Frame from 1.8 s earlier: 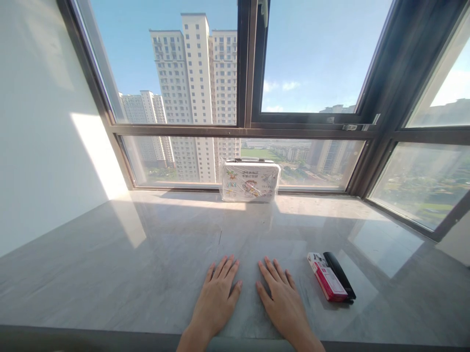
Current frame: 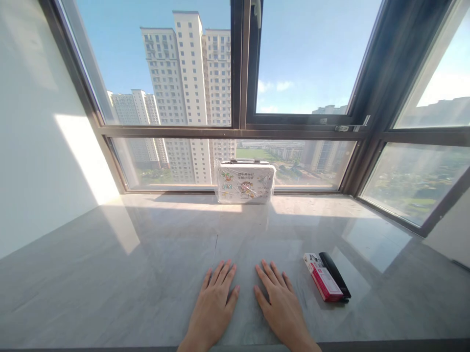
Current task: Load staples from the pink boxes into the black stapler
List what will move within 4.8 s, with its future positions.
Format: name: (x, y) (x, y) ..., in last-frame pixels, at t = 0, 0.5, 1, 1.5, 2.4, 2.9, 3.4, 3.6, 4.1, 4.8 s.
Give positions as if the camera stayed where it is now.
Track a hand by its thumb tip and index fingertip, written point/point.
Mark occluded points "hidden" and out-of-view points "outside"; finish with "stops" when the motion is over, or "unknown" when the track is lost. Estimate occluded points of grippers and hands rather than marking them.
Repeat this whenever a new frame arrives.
black stapler: (335, 275) (335, 275) (335, 275) (335, 275) (335, 273) (283, 273) (267, 278) (267, 280) (265, 281) (275, 295)
pink staple box with white label: (328, 284) (328, 284) (328, 284) (328, 284) (328, 284) (272, 279) (238, 279) (219, 272) (191, 293) (200, 275)
pink staple box with white label: hidden hidden hidden hidden hidden hidden hidden (218, 281) (208, 255) (208, 255)
small white box with black picture: (311, 260) (311, 260) (311, 260) (311, 260) (311, 260) (269, 257) (236, 255) stops
left hand: (238, 288)/(239, 266) (238, 287)/(240, 266) (238, 288)/(239, 266) (238, 290)/(239, 268) (237, 290)/(239, 268) (237, 286)/(238, 268) (242, 281)/(236, 274) (223, 274)/(218, 273) (196, 292)/(192, 286) (234, 282)/(229, 268)
right hand: (259, 286)/(257, 266) (259, 286)/(257, 265) (262, 285)/(258, 266) (262, 285)/(258, 266) (336, 261)/(333, 259) (278, 266)/(275, 268) (265, 271)/(262, 274) (265, 274)/(262, 275) (264, 276)/(263, 272) (276, 288)/(279, 278)

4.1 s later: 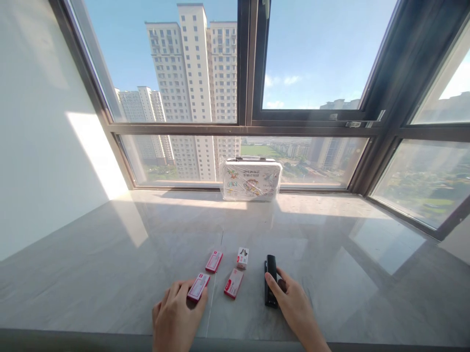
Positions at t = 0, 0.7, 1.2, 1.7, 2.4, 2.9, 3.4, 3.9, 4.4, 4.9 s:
black stapler: (271, 279) (281, 293) (248, 285) (270, 276) (269, 277) (269, 277) (269, 277) (269, 279) (252, 275) (262, 276)
pink staple box with white label: (198, 286) (206, 270) stops
pink and red staple box: (234, 283) (235, 281) (249, 302) (249, 302) (251, 300) (244, 298) (252, 300) (258, 300) (258, 300) (247, 298)
left hand: (203, 287)/(199, 281) (240, 278)/(235, 265) (252, 320)/(259, 286) (248, 313)/(247, 296) (241, 311)/(243, 292) (239, 312)/(243, 292) (235, 303)/(233, 294) (247, 292)/(248, 294) (244, 293)/(249, 292) (251, 301)/(249, 298)
right hand: (270, 274)/(269, 269) (282, 286)/(284, 276) (243, 275)/(245, 272) (299, 277)/(292, 287) (257, 283)/(255, 281) (242, 276)/(240, 279) (265, 297)/(267, 303) (288, 291)/(296, 302) (247, 272)/(253, 268) (258, 272)/(262, 269)

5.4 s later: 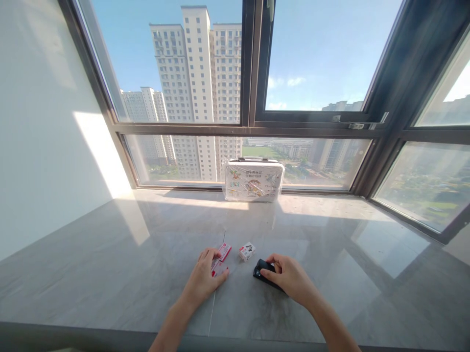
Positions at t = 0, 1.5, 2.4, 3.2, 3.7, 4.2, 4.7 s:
black stapler: (266, 273) hidden (211, 271) stops
pink staple box with white label: (214, 266) hidden hidden (188, 278) stops
pink staple box with white label: (223, 251) (206, 256) (196, 253) stops
pink and red staple box: (219, 271) hidden (201, 280) stops
small white box with black picture: (247, 251) (216, 260) (205, 257) stops
left hand: (225, 268)/(224, 258) (213, 274)/(217, 257) (199, 267)/(205, 256) (195, 266)/(200, 255) (211, 275)/(217, 260) (266, 289)/(267, 265) (267, 289)/(266, 265)

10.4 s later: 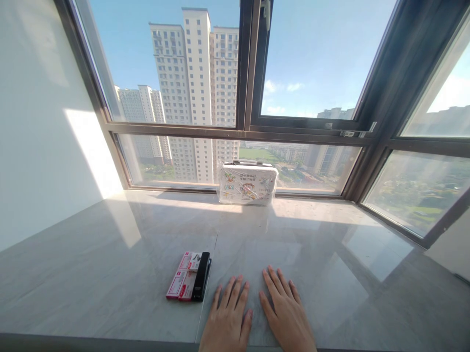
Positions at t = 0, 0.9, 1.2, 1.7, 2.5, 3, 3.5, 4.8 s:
black stapler: (201, 277) (201, 277) (201, 277) (201, 277) (243, 279) (256, 269) stops
pink and red staple box: (188, 286) (188, 286) (188, 286) (188, 286) (188, 286) (188, 286) (235, 302) (251, 298)
left hand: (247, 311)/(253, 284) (247, 311)/(253, 286) (247, 311)/(252, 286) (240, 332)/(248, 306) (242, 309)/(247, 283) (231, 296)/(228, 273) (225, 315)/(236, 298) (236, 298)/(239, 286)
right hand: (263, 294)/(264, 272) (263, 294)/(264, 271) (263, 294)/(264, 271) (234, 278)/(237, 263) (240, 273)/(239, 265) (294, 269)/(284, 264) (247, 293)/(248, 305) (264, 306)/(262, 290)

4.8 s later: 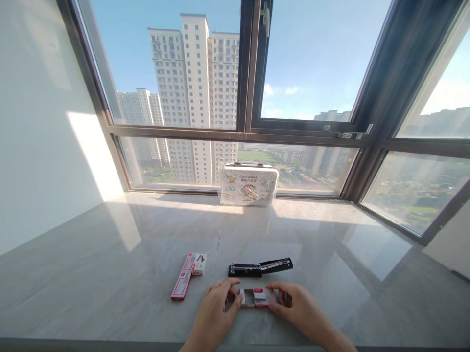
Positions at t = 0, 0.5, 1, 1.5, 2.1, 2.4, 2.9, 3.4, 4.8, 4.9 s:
black stapler: (259, 269) (259, 269) (255, 271) (261, 274) (241, 274) (274, 277) (261, 290) stops
pink staple box with white label: (181, 286) (181, 286) (181, 286) (181, 286) (181, 286) (181, 286) (181, 286) (182, 286) (249, 297) (249, 297)
pink staple box with white label: (189, 262) (189, 262) (189, 262) (189, 262) (189, 262) (189, 262) (189, 262) (189, 262) (191, 306) (214, 304)
left hand: (242, 297)/(244, 285) (237, 280)/(234, 269) (238, 285)/(236, 278) (239, 285)/(236, 279) (235, 286)/(235, 278) (243, 310)/(267, 293) (248, 319)/(254, 283) (180, 297)/(189, 279) (191, 319)/(190, 311) (215, 318)/(214, 300)
right hand: (270, 304)/(267, 289) (251, 285)/(247, 283) (245, 276)/(242, 272) (279, 268)/(276, 272) (244, 280)/(249, 272) (267, 271)/(275, 277) (264, 281)/(257, 282) (264, 291)/(263, 282) stops

